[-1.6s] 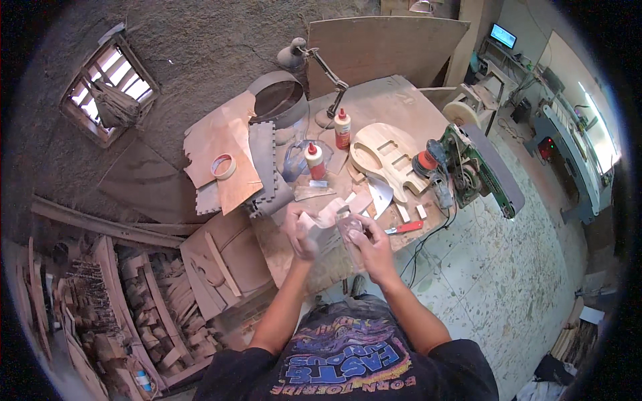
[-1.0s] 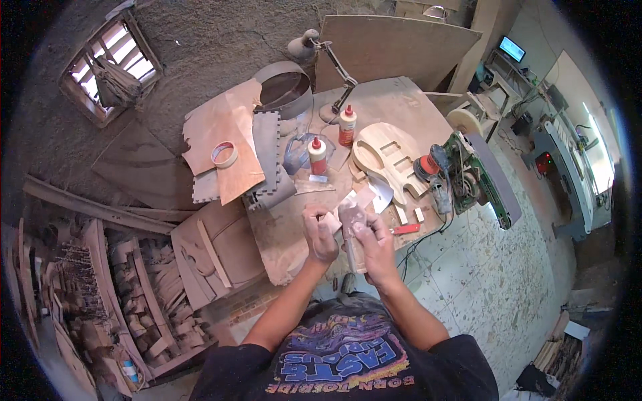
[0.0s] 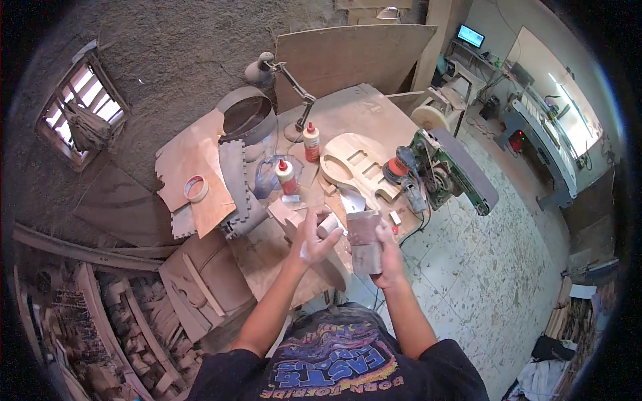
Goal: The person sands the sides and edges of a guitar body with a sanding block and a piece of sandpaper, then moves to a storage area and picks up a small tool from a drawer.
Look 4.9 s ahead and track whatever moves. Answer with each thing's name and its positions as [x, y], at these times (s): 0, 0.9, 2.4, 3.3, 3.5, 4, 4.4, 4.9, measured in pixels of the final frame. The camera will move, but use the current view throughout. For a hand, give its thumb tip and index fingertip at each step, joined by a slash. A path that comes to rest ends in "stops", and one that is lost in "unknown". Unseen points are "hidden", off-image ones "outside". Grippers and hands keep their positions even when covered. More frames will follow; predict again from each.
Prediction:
pale pinkish guitar body with pointed horns: [319, 251] [310, 237] [318, 239] [316, 230] [320, 226] [294, 246] [286, 257] [279, 269]
grey sanding block: [363, 239] [365, 208] [382, 235] [344, 229] [334, 241] [355, 254] [343, 264] [349, 260]
folded piece of sandpaper: [365, 253] [364, 211] [382, 245] [342, 232] [333, 243] [358, 260] [345, 266] [350, 263]
left hand: [334, 225]/[329, 221] [344, 202]/[352, 211] [350, 218]/[341, 205] [348, 249]/[345, 230] [350, 265]/[349, 239] [304, 260]/[289, 252] [274, 268]/[259, 253] [256, 277]/[241, 279]
right hand: [376, 227]/[363, 220] [355, 216]/[368, 200] [393, 223]/[388, 215] [352, 244]/[342, 220] [338, 258]/[327, 234] [361, 239]/[351, 241] [349, 248]/[339, 250] [351, 246]/[345, 248]

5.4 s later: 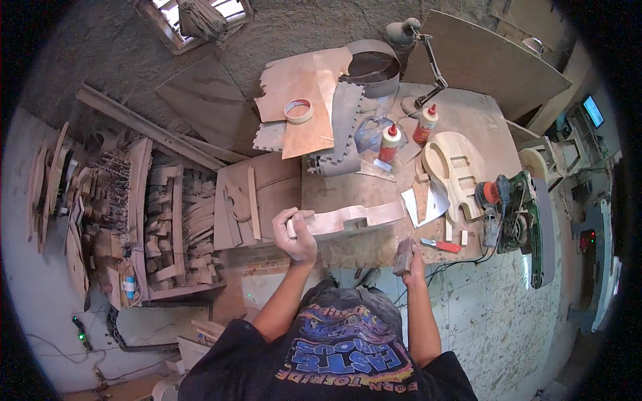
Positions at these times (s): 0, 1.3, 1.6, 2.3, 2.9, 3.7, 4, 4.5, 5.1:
pale pinkish guitar body with pointed horns: [343, 223] [348, 220] [333, 221] [324, 218] [332, 225] [334, 227] [336, 228] [336, 229] [339, 222]
grey sanding block: [403, 257] hidden hidden hidden [404, 237] stops
folded piece of sandpaper: [402, 261] [378, 248] [348, 232] [346, 235] [318, 251] [308, 260] [305, 259] [315, 262] [322, 253]
left hand: [298, 216]/[293, 211] [314, 261]/[311, 238] [327, 275]/[317, 258] [327, 273]/[314, 257] [319, 278]/[314, 267] [316, 280]/[313, 268] [317, 281]/[314, 267] [316, 280]/[314, 265] [324, 264]/[322, 249]
right hand: [413, 245]/[406, 244] [370, 260]/[374, 238] [355, 259]/[345, 233] [355, 274]/[344, 239] [330, 288]/[318, 250] [335, 285]/[325, 258] [337, 284]/[322, 255] [338, 284]/[321, 259] [341, 272]/[332, 244]

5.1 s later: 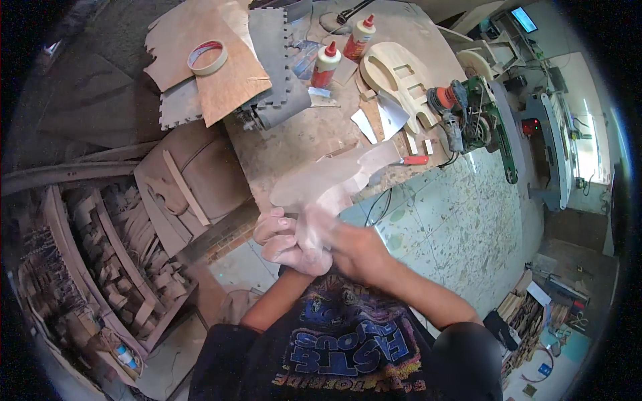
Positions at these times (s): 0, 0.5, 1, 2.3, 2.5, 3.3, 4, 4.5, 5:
pale pinkish guitar body with pointed horns: [326, 188] [324, 181] [323, 168] [342, 176] [345, 173] [354, 178] [353, 180] [342, 179] [349, 180]
folded piece of sandpaper: [309, 229] [302, 208] [324, 166] [359, 192] [359, 183] [340, 150] [355, 141] [355, 132] [356, 129]
left hand: [330, 250]/[318, 232] [285, 221]/[275, 203] [287, 191]/[286, 201] [271, 168]/[275, 186] [271, 171]/[274, 187] [297, 190]/[283, 214] [295, 197]/[287, 221] [279, 182]/[279, 206] [293, 190]/[288, 211]
right hand: [340, 241]/[317, 215] [333, 236]/[311, 200] [341, 222]/[324, 184] [375, 214]/[370, 171] [367, 195]/[363, 154] [359, 188]/[351, 157] [364, 175]/[359, 144] [356, 170]/[352, 141] [364, 168]/[359, 137]

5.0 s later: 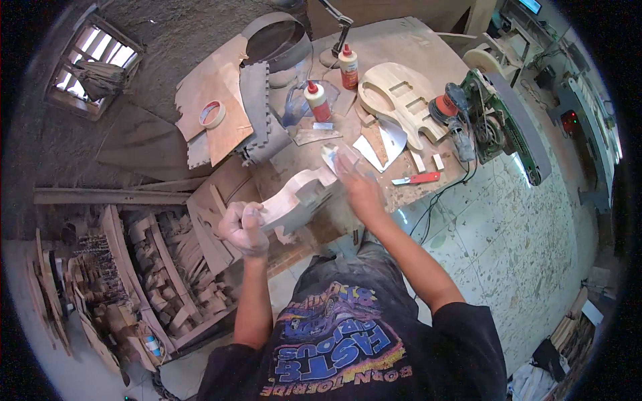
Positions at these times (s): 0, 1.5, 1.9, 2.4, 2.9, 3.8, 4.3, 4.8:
pale pinkish guitar body with pointed horns: [299, 200] [303, 204] [307, 200] [304, 204] [304, 200] [309, 193] [312, 187] [310, 187]
folded piece of sandpaper: [330, 157] [320, 171] [332, 165] [349, 205] [337, 208] [323, 146] [323, 147] [328, 138]
left hand: [244, 209]/[250, 226] [254, 219]/[261, 229] [262, 218]/[267, 229] [248, 215]/[258, 226] [246, 211]/[248, 219] [261, 196]/[261, 200] [266, 181]/[267, 185] [268, 187]/[267, 192]
right hand: [345, 191]/[332, 164] [345, 190]/[330, 167] [342, 192]/[330, 166] [365, 210]/[342, 176] [349, 216]/[328, 189] [339, 182]/[327, 150] [336, 176]/[330, 143] [331, 179]/[326, 142]

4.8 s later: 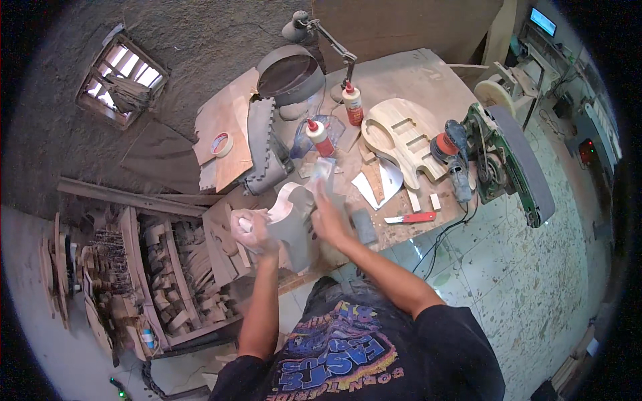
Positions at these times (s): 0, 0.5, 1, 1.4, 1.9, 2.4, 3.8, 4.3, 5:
pale pinkish guitar body with pointed horns: [291, 219] [296, 219] [296, 225] [301, 245] [302, 259] [298, 260] [303, 252] [298, 232] [284, 257]
folded piece of sandpaper: [322, 172] [322, 158] [313, 195] [331, 208] [331, 257] [325, 251] [337, 220] [343, 183] [306, 235]
left hand: [254, 215]/[253, 219] [249, 221]/[248, 225] [265, 239]/[261, 243] [287, 283]/[282, 289] [309, 312]/[306, 314] [305, 306]/[302, 309] [286, 286]/[284, 288] [275, 240]/[252, 247] [237, 272]/[229, 281]
right hand: [322, 211]/[320, 177] [341, 187]/[325, 165] [333, 223]/[317, 205] [354, 234]/[334, 216] [370, 267]/[345, 254] [362, 274]/[330, 257] [355, 253]/[339, 229] [337, 203]/[341, 189] [311, 263]/[311, 235]

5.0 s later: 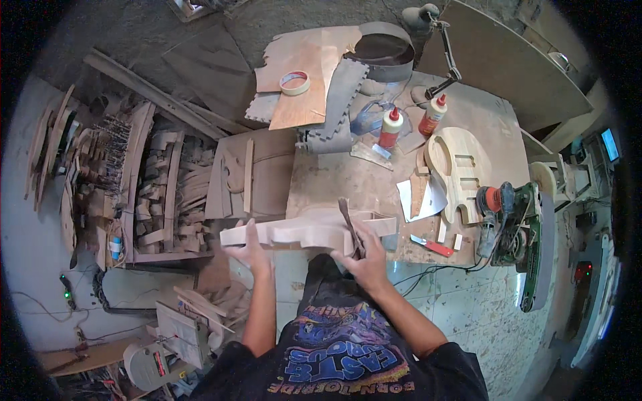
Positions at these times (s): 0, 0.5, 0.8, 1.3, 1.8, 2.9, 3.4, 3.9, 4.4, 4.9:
pale pinkish guitar body with pointed horns: [311, 232] [305, 246] [301, 247] [303, 237] [313, 202] [316, 200] [318, 195] [306, 233] [296, 234] [321, 221]
folded piece of sandpaper: [348, 221] [348, 245] [348, 239] [345, 217] [372, 191] [375, 189] [377, 192] [348, 216] [372, 223] [365, 214]
left hand: [249, 223]/[234, 228] [244, 254]/[241, 251] [254, 255]/[267, 248] [243, 245]/[253, 232] [294, 210]/[300, 202] [277, 216]/[282, 206] [308, 208]/[300, 204] [282, 233]/[277, 233] [265, 232]/[271, 236] [300, 213]/[287, 211]
right hand: [340, 251]/[354, 223] [348, 269]/[354, 239] [350, 266]/[352, 233] [352, 245]/[351, 215] [361, 211]/[368, 191] [367, 212]/[373, 193] [368, 213]/[373, 199] [345, 221]/[346, 223] [371, 233]/[380, 227] [391, 262]/[388, 263]

